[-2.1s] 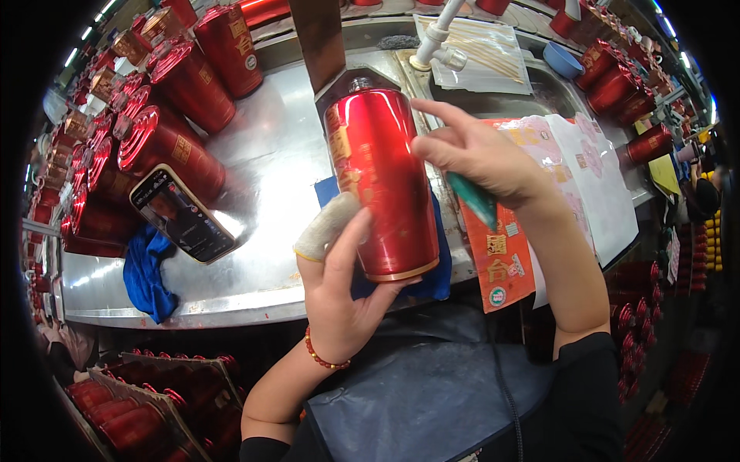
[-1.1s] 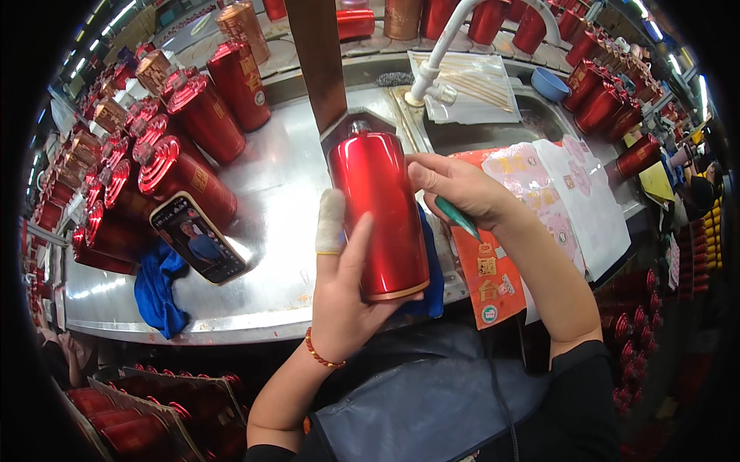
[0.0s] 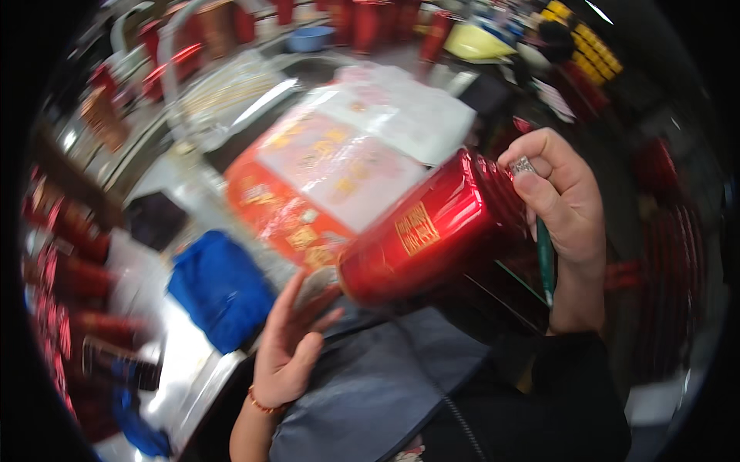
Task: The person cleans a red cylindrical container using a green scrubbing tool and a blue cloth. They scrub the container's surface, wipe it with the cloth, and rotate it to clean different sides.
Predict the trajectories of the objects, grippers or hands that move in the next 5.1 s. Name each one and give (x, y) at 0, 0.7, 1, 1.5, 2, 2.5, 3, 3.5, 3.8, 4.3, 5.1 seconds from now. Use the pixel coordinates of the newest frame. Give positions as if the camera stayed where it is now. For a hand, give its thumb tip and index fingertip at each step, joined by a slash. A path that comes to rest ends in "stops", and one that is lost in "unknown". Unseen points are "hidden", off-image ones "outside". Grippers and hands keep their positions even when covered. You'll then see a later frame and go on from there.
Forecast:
red bottle with gold lettering: (428, 229) (527, 241) (522, 236) hidden hidden hidden hidden hidden hidden hidden hidden
red metallic bottle: hidden hidden hidden hidden (33, 197) (33, 197) (87, 161) (61, 145) hidden hidden (102, 292)
green scraper: (545, 260) (545, 265) (537, 262) (549, 186) (280, 55) (142, 138) (173, 128) (159, 91) (149, 53) (194, 76) (196, 161)
left hand: (318, 336)/(304, 273) (321, 352)/(331, 311) (319, 342)/(328, 306) (280, 348)/(289, 310) (190, 381)/(184, 357) (204, 364)/(188, 346) (201, 370)/(183, 353) (198, 375)/(183, 356) (179, 348)/(155, 323) (214, 194)/(160, 153) (147, 295)/(206, 231)
right hand: (511, 171)/(503, 165) (545, 228)/(555, 231) (538, 227)/(547, 228) (545, 132)/(546, 127) (247, 18)/(249, 16) (114, 147)/(115, 130) (149, 130)/(151, 118) (123, 101)/(131, 85) (107, 47)/(129, 28) (96, 107)/(153, 65) (122, 194)/(158, 191)

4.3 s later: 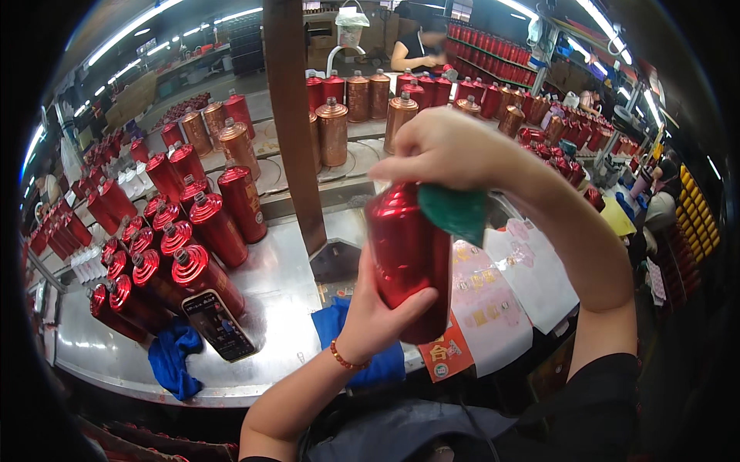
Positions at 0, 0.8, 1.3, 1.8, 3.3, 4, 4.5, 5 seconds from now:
red metallic bottle: (409, 256) (368, 323) (357, 322) (354, 329) (337, 317) (352, 315) (353, 315) (359, 313)
green scraper: (453, 213) (411, 255) (408, 253) (416, 282) (409, 369) (416, 331) (412, 332) (408, 325)
left hand: (430, 294)/(384, 229) (315, 313)/(391, 303) (326, 306)/(391, 304) (297, 327)/(386, 324) (356, 371)/(345, 308) (361, 336)/(317, 288) stops
right hand: (375, 176)/(417, 170) (346, 239)/(366, 252) (344, 232)/(370, 251) (357, 250)/(339, 260) (370, 359)/(366, 277) (380, 297)/(368, 280) (369, 301)/(359, 286) (363, 297)/(355, 287)

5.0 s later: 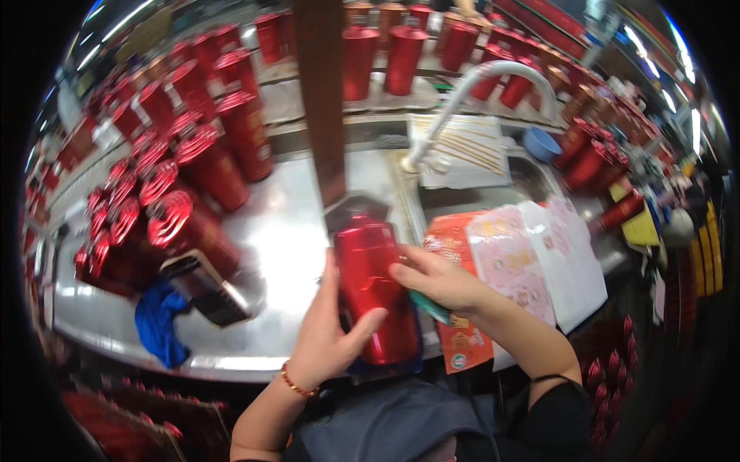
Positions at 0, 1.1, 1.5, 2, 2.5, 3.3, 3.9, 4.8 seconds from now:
green scraper: (429, 306) (535, 261) (504, 227) (515, 241) (487, 262) (419, 305) (418, 305) (439, 335)
gold lettering decal: (495, 229) (495, 229) (485, 233) (483, 220) (422, 352) (362, 290) (360, 290) (370, 283)
left hand: (377, 314)/(327, 250) (334, 361)/(297, 315) (340, 360)/(305, 314) (391, 377)/(322, 292) (394, 373)/(331, 277) (382, 328)/(332, 264) (383, 318)/(331, 260) (368, 252)/(335, 224)
right hand: (382, 269)/(370, 249) (507, 243)/(500, 229) (476, 230)/(471, 216) (488, 210)/(490, 208) (456, 350)/(441, 335) (382, 263)/(377, 255) (379, 261)/(378, 250) (387, 292)/(392, 245)

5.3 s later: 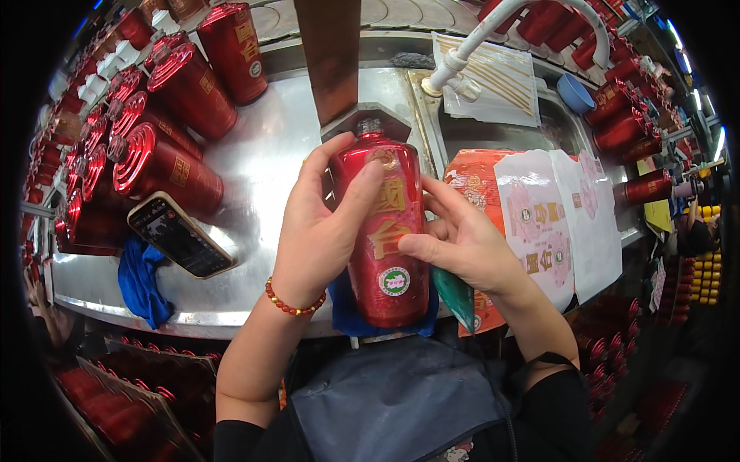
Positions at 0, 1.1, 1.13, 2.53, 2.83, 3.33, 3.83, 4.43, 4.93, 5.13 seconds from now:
green scraper: (454, 296) (455, 245) (455, 245) (460, 304) (460, 304) (450, 317) (445, 317) (444, 340) (458, 273) (462, 272)
gold lettering decal: (392, 226) (390, 227) (390, 226) (387, 215) (378, 216) (387, 220) (388, 221) (378, 218) (381, 220) (383, 220)
left hand: (376, 168)/(356, 141) (359, 157)/(360, 139) (366, 162)/(362, 140) (362, 270)/(341, 212) (341, 260)/(337, 213) (351, 166)/(347, 144) (372, 151)/(356, 138) (382, 266)/(334, 187) (393, 269)/(339, 184) (394, 271)/(337, 185)
right hand: (399, 239)/(404, 177) (403, 180)/(406, 143) (400, 181)/(403, 144) (418, 263)/(407, 214) (414, 261)/(404, 216) (400, 268)/(412, 189) (398, 270)/(414, 193) (396, 307)/(411, 213) (411, 214)/(399, 185) (413, 213)/(399, 184)

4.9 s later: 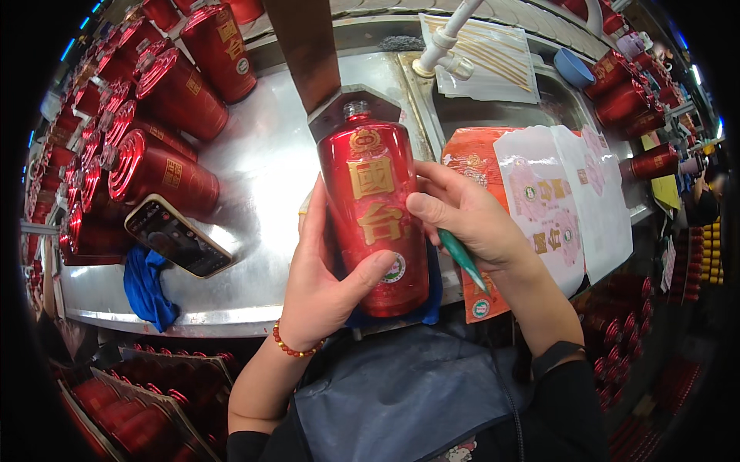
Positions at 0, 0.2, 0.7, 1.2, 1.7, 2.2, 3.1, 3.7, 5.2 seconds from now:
green scraper: (460, 256) (464, 255) (467, 262) (460, 281) (452, 289) (453, 287) (476, 286) (471, 252) (402, 355)
gold lettering decal: (377, 206) (380, 205) (382, 205) (382, 206) (379, 209) (378, 209) (382, 207) (377, 202) (415, 194)
left hand: (391, 255)/(332, 172) (392, 258)/(330, 174) (369, 255)/(330, 184) (336, 176)/(321, 138) (359, 141)/(348, 126) (345, 146)/(350, 123) (345, 227)/(304, 164) (358, 271)/(328, 209) (399, 292)/(342, 199)
right hand: (405, 196)/(394, 169) (407, 195)/(394, 168) (411, 205)/(400, 173) (402, 225)/(401, 170) (391, 240)/(395, 174) (392, 239)/(397, 170) (424, 237)/(414, 184) (457, 196)/(435, 179) (445, 351)/(416, 341)

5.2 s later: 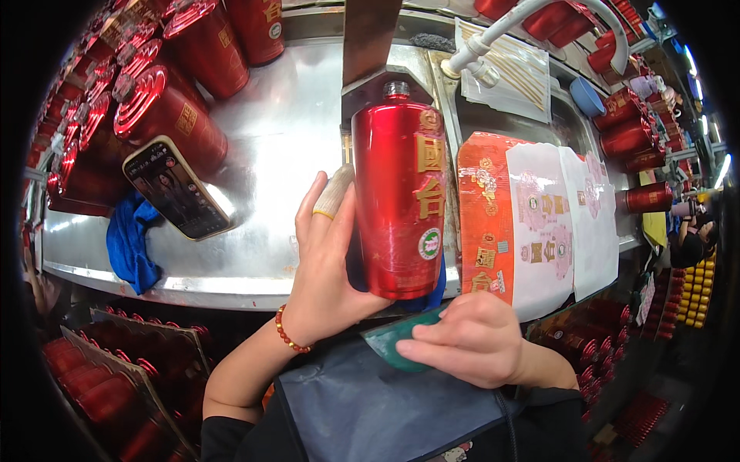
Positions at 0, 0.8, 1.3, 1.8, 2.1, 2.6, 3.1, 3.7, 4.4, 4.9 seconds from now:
red metallic bottle: (400, 196) (404, 193) (407, 199) (398, 199) (396, 200) (396, 204) (393, 205) (394, 203) (389, 207) (380, 200)
green scraper: (400, 343) (418, 271) (394, 345) (468, 209) (450, 212) (448, 180) (451, 128) (443, 111) (419, 143) (442, 208)
gold lettering decal: (429, 185) (448, 178) (438, 187) (423, 191) (416, 199) (410, 203) (406, 204) (403, 202) (390, 206) (375, 195)
left hand: (398, 281)/(358, 177) (398, 279)/(355, 186) (397, 287)/(364, 186) (412, 286)/(346, 161) (407, 295)/(340, 165) (404, 296)/(342, 168) (401, 290)/(344, 169) (404, 291)/(344, 170) (401, 293)/(344, 170) (394, 299)/(331, 172)
right hand: (442, 343)/(419, 329) (441, 305)/(410, 279) (444, 315)/(417, 308) (465, 238)/(452, 202) (466, 237)/(440, 209) (455, 184)/(450, 151) (454, 138)/(445, 114) (447, 120)/(440, 93) (432, 141)/(434, 114) (456, 188)/(449, 179)

